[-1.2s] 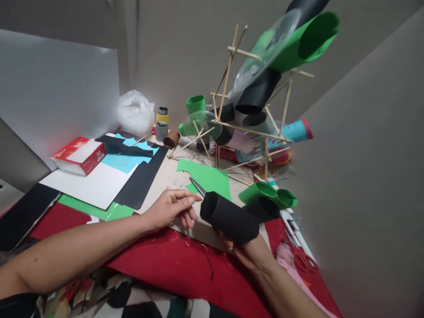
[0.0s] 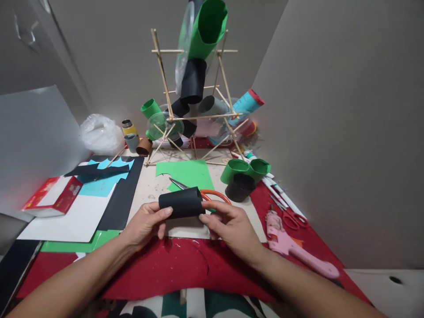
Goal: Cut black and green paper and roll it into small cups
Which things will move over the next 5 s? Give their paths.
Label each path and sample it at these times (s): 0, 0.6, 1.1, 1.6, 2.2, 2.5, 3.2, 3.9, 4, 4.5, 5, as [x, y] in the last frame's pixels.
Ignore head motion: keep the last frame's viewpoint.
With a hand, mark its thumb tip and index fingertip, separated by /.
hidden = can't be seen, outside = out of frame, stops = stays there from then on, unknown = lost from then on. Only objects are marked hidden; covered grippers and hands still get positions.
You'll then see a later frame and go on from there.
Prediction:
black paper sheet rolled into a tube: [181, 203] [190, 207] [188, 208] [193, 210] [189, 210] [188, 210] [187, 215] [185, 210] [182, 206] [175, 194] [188, 210]
left hand: [175, 209]/[176, 215] [177, 213]/[181, 213] [175, 210]/[178, 214] [180, 218]/[175, 220] [174, 209]/[171, 209] [174, 210]/[169, 212] [175, 214]/[177, 215] [174, 211]/[172, 213] [171, 207]/[169, 208] [164, 197]/[160, 199] [177, 215]/[176, 211]
right hand: [198, 216]/[196, 209] [199, 210]/[203, 223] [209, 196]/[205, 212] [207, 197]/[209, 205] [204, 204]/[206, 217] [203, 209]/[205, 222] [198, 215]/[202, 226] [197, 215]/[202, 221] [201, 210]/[198, 210] [216, 202]/[207, 198] [200, 212]/[195, 217]

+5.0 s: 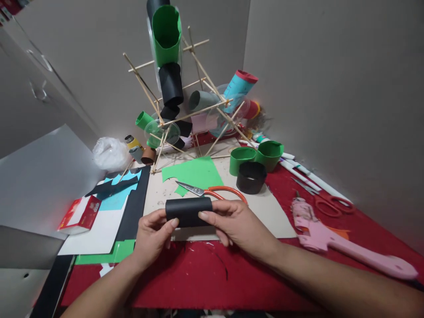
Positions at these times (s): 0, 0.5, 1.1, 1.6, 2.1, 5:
black paper sheet rolled into a tube: [189, 212] [192, 209] [183, 209] [164, 192] [163, 193] [172, 204]
pink hot glue gun: [320, 236] [320, 236] [320, 236] [320, 236] [320, 236] [213, 208]
left hand: [179, 219]/[180, 215] [181, 217]/[184, 212] [175, 211]/[179, 218] [158, 198]/[154, 203] [162, 199]/[154, 202] [169, 210]/[178, 209]
right hand: [197, 213]/[197, 219] [198, 210]/[196, 212] [195, 216]/[198, 216] [207, 200]/[203, 197] [206, 219]/[198, 221] [208, 221]/[204, 216]

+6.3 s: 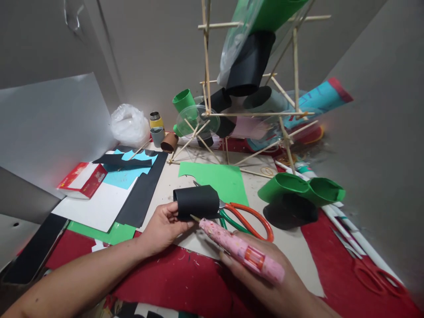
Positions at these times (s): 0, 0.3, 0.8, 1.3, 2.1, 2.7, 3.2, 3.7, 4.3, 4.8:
black paper sheet rolled into a tube: [197, 203] [198, 204] [199, 205] [199, 206] [197, 203] [193, 199] [191, 197] stops
pink hot glue gun: [238, 249] [233, 249] [228, 250] [228, 251] [231, 249] [236, 246] [240, 242] [243, 237] [245, 234] [243, 238]
left hand: [200, 226]/[201, 211] [202, 227]/[204, 213] [203, 231]/[205, 213] [203, 232]/[206, 214] [201, 226]/[202, 211] [196, 219]/[198, 209] [195, 216]/[195, 206] [193, 213]/[190, 203] stops
right hand: [223, 253]/[211, 241] [221, 253]/[213, 253] [218, 254]/[226, 268] [218, 254]/[231, 269] [220, 252]/[230, 267] [223, 247]/[215, 249] [227, 243]/[211, 230] [231, 239]/[216, 224] [234, 236]/[218, 222] [230, 240]/[215, 228]

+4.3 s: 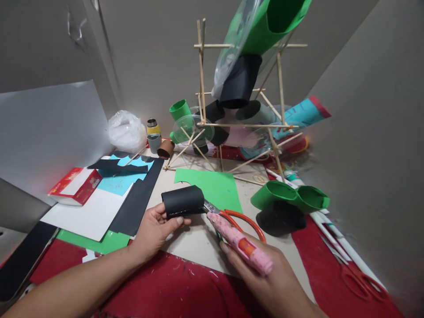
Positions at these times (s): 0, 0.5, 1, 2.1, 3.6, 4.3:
black paper sheet rolled into a tube: [183, 201] [184, 202] [181, 198] [196, 222] [195, 220] [195, 224]
pink hot glue gun: [238, 242] [236, 247] [244, 243] [272, 300] stops
left hand: [187, 219]/[186, 209] [188, 220]/[187, 211] [184, 213]/[182, 205] [194, 241]/[196, 224] [193, 260]/[202, 257] [200, 291]/[198, 293]
right hand: [228, 244]/[213, 230] [225, 248]/[211, 236] [232, 248]/[221, 242] [233, 258]/[231, 246] [219, 189]/[217, 192] [222, 188]/[219, 199]

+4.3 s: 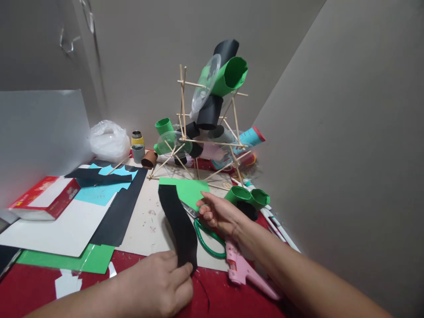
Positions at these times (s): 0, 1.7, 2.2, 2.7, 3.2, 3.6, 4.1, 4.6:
black paper sheet rolled into a tube: [180, 226] [218, 233] [198, 240] [198, 235] [196, 234] [195, 232] [196, 237] [198, 237]
left hand: [187, 285]/[185, 289] [181, 263]/[180, 270] [175, 268]/[184, 278] [175, 248]/[167, 249] [177, 239]/[163, 222] [180, 240]/[171, 222] [180, 239]/[173, 225] [180, 239]/[177, 228]
right hand: [201, 193]/[199, 203] [232, 213]/[236, 219] [231, 227]/[228, 228] [227, 238]/[219, 238] [218, 244]/[214, 252] [216, 245]/[214, 253] [216, 246]/[215, 251] [220, 244]/[217, 248]

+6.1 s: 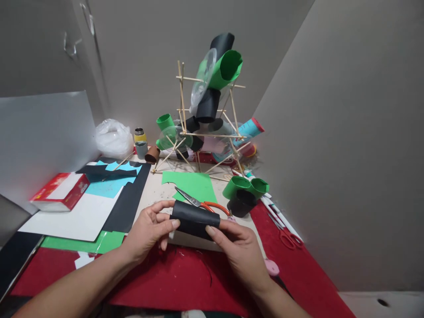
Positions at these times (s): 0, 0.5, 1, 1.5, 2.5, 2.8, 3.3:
black paper sheet rolled into a tube: [195, 220] [197, 216] [211, 212] [209, 213] [209, 212] [208, 213] [205, 214]
left hand: [182, 221]/[178, 207] [169, 204]/[170, 197] [162, 194]/[157, 208] [159, 191]/[157, 210] [170, 204]/[168, 209] [167, 197]/[160, 211] [166, 196]/[163, 197]
right hand: [206, 228]/[201, 223] [202, 223]/[198, 218] [226, 212]/[228, 216] [223, 213]/[226, 217] [222, 212]/[226, 215] [222, 212]/[224, 216] [217, 213]/[215, 216]

